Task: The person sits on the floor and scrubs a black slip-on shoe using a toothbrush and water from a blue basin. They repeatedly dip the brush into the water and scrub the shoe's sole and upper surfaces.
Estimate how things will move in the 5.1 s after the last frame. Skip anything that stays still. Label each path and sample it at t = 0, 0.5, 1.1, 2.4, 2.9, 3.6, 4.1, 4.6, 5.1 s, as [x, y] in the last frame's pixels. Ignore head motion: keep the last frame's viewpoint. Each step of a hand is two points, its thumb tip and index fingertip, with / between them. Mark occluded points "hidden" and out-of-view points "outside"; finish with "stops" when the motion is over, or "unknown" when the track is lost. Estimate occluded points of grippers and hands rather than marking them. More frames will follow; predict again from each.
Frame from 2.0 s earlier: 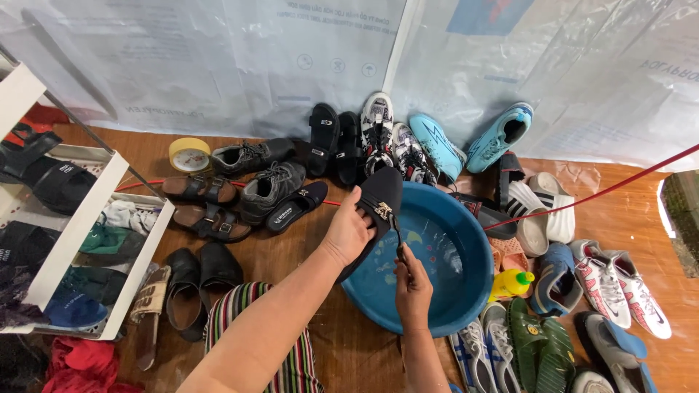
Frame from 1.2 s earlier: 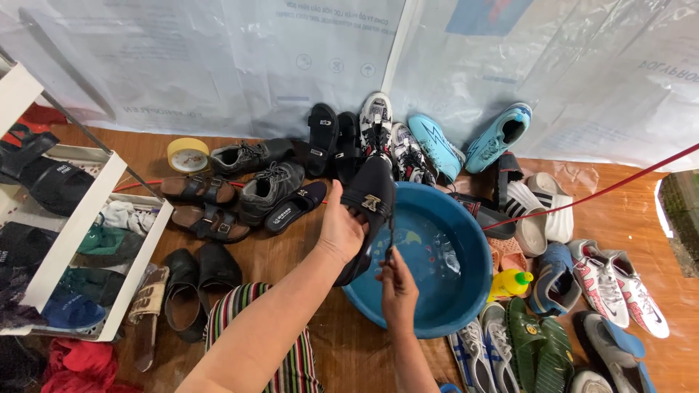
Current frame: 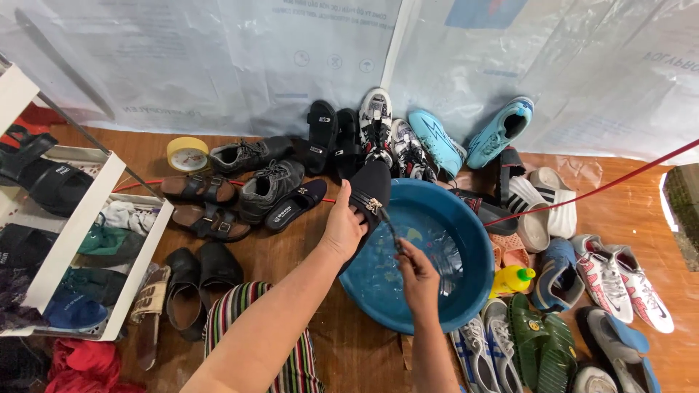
black slip-on heeled shoe with gold ornament: [360, 214] [359, 216] [366, 214] [354, 218] [356, 222] [362, 222] [369, 199] [372, 213] [386, 231]
dark toothbrush: [395, 238] [385, 253] [390, 243] [396, 241] [418, 235] [421, 238] [423, 237] [394, 245] [402, 251]
left hand: [342, 174]/[360, 183] [330, 184]/[360, 186] [357, 191]/[378, 193] [385, 247]/[378, 225] [378, 249]/[373, 249] [389, 255]/[389, 231] [396, 246]/[383, 231] [375, 231]/[369, 222] [384, 243]/[384, 228]
right hand: [403, 259]/[402, 241] [382, 270]/[385, 253] [389, 263]/[392, 246] [401, 260]/[401, 240] [426, 258]/[426, 236] [427, 257]/[429, 236] [422, 261]/[428, 245] [402, 266]/[401, 249] [410, 263]/[408, 246]

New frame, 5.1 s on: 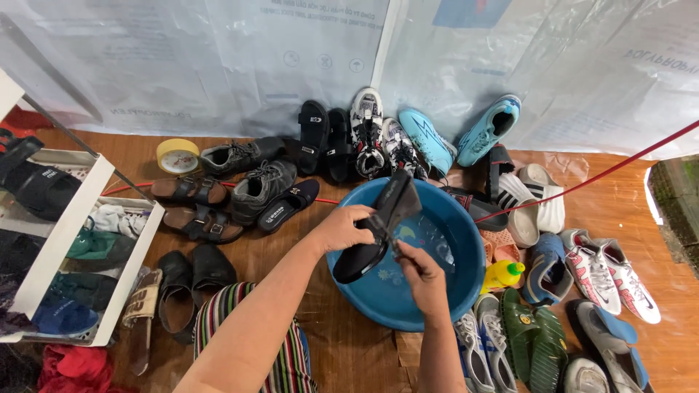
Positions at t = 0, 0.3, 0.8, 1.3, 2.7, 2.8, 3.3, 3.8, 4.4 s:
black slip-on heeled shoe with gold ornament: [379, 227] [381, 232] [376, 228] [372, 229] [402, 239] [408, 238] [393, 218] [382, 210] [384, 218]
dark toothbrush: [395, 247] [440, 232] [399, 281] [393, 240] [424, 232] [436, 235] [432, 229] [418, 231] [415, 235]
left hand: [377, 240]/[377, 225] [376, 244]/[378, 234] [366, 232]/[375, 221] [369, 237]/[372, 225] [380, 265]/[370, 207] [382, 266]/[364, 215] [381, 233]/[363, 206] [371, 222]/[350, 199] [370, 230]/[360, 194]
right hand: [403, 259]/[401, 242] [442, 255]/[447, 237] [407, 288]/[397, 282] [399, 254]/[394, 251] [405, 250]/[406, 249] [414, 249]/[414, 251] [431, 243]/[428, 228] [419, 250]/[426, 226] [417, 253]/[422, 237]

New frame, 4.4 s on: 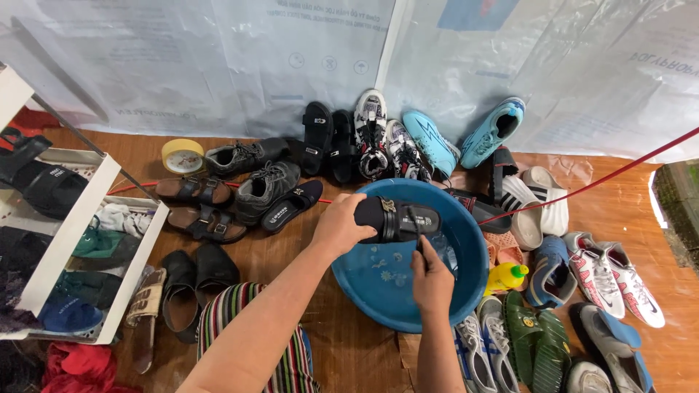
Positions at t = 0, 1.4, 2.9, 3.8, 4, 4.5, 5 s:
black slip-on heeled shoe with gold ornament: [388, 219] [374, 193] [391, 210] [396, 221] [404, 230] [402, 240] [395, 218]
dark toothbrush: [418, 237] [411, 260] [428, 233] [422, 237] [411, 245] [403, 253] [422, 239]
left hand: [373, 231]/[363, 196] [362, 201]/[338, 188] [368, 210]/[357, 214] [376, 227]/[371, 196] [385, 238]/[387, 205] [390, 246]/[380, 232] [382, 230]/[372, 206]
right hand: [420, 255]/[425, 239] [414, 274]/[417, 258] [428, 250]/[434, 232] [422, 251]/[429, 234] [414, 251]/[415, 239] [405, 264]/[404, 247] [425, 255]/[428, 234]

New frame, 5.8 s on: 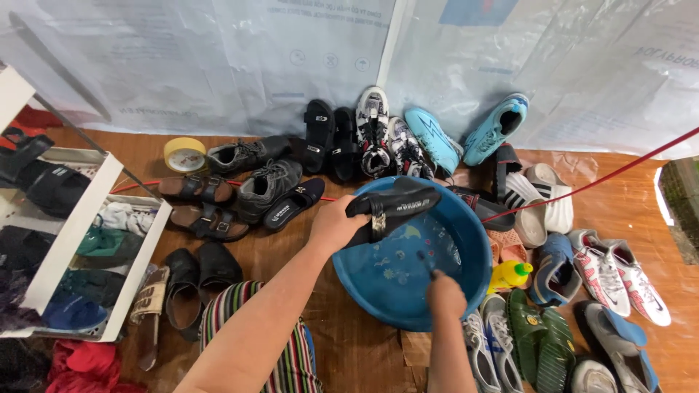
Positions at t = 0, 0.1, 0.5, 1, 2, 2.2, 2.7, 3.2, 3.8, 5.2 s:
dark toothbrush: [429, 271] [413, 282] [436, 253] [434, 231] [424, 232] [438, 230] [431, 226] [399, 296] [403, 235] [427, 233]
left hand: [366, 219]/[361, 204] [365, 217]/[358, 205] [358, 214]/[351, 201] [365, 221]/[365, 201] [370, 225]/[381, 196] [371, 228]/[382, 200] [366, 232]/[376, 202] [358, 225]/[367, 196] [362, 220]/[359, 202] [369, 228]/[377, 205]
right hand: [436, 280]/[433, 273] [422, 292]/[418, 295] [432, 268]/[441, 257] [439, 255]/[443, 230] [427, 256]/[426, 230] [441, 253]/[435, 239] [431, 250]/[434, 228] [411, 304]/[402, 301] [407, 258]/[406, 232] [433, 257]/[432, 228]

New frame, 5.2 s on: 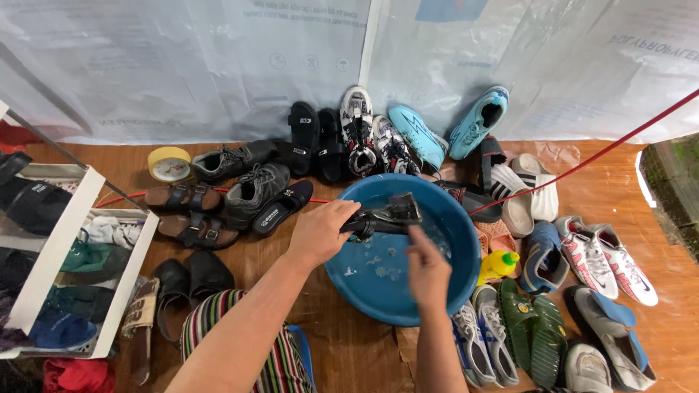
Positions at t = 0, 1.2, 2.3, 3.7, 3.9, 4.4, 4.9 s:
black slip-on heeled shoe with gold ornament: [371, 219] [367, 214] [373, 226] [383, 242] [382, 255] [374, 264] [355, 223]
dark toothbrush: [411, 228] [416, 230] [416, 232] [440, 249] [446, 247] [439, 248] [403, 277]
left hand: [353, 227]/[359, 204] [348, 222]/[347, 202] [362, 223]/[347, 213] [359, 244]/[361, 223] [357, 268]/[370, 239] [371, 266]/[367, 247] [344, 235]/[341, 217]
right hand: [418, 252]/[415, 223] [420, 254]/[420, 229] [422, 249]/[419, 228] [436, 243]/[438, 237] [437, 242]/[439, 238] [425, 240]/[425, 242] [415, 292]/[414, 289]

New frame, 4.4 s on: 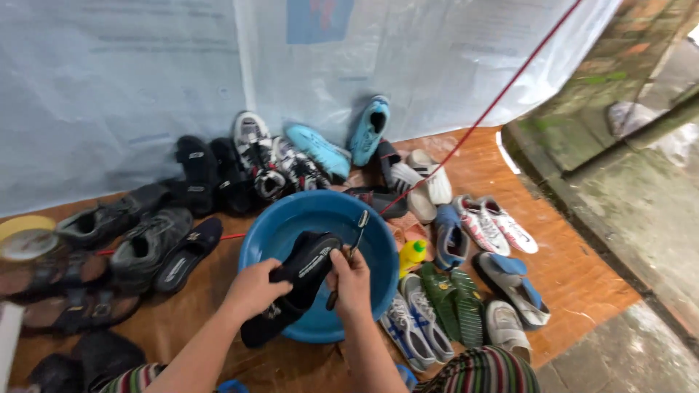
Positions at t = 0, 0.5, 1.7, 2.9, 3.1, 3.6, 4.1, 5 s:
black slip-on heeled shoe with gold ornament: [293, 286] [265, 250] [252, 250] [244, 241] [246, 237] [266, 259] [280, 274] [271, 267]
dark toothbrush: [351, 253] [333, 290] [317, 247] [321, 244] [290, 254] [312, 249] [316, 248] [297, 261]
left hand: [290, 290]/[283, 272] [255, 266]/[249, 248] [234, 247]/[240, 245] [226, 240]/[232, 243] [238, 243]/[233, 237] [271, 237]/[255, 243] [279, 254]/[281, 266] [264, 257]/[276, 269]
right hand: [336, 249]/[336, 252] [347, 301]/[345, 298] [329, 264]/[324, 247] [334, 262]/[328, 245] [306, 272]/[298, 254] [326, 261]/[320, 246] [325, 259]/[319, 244] [307, 278]/[301, 261]

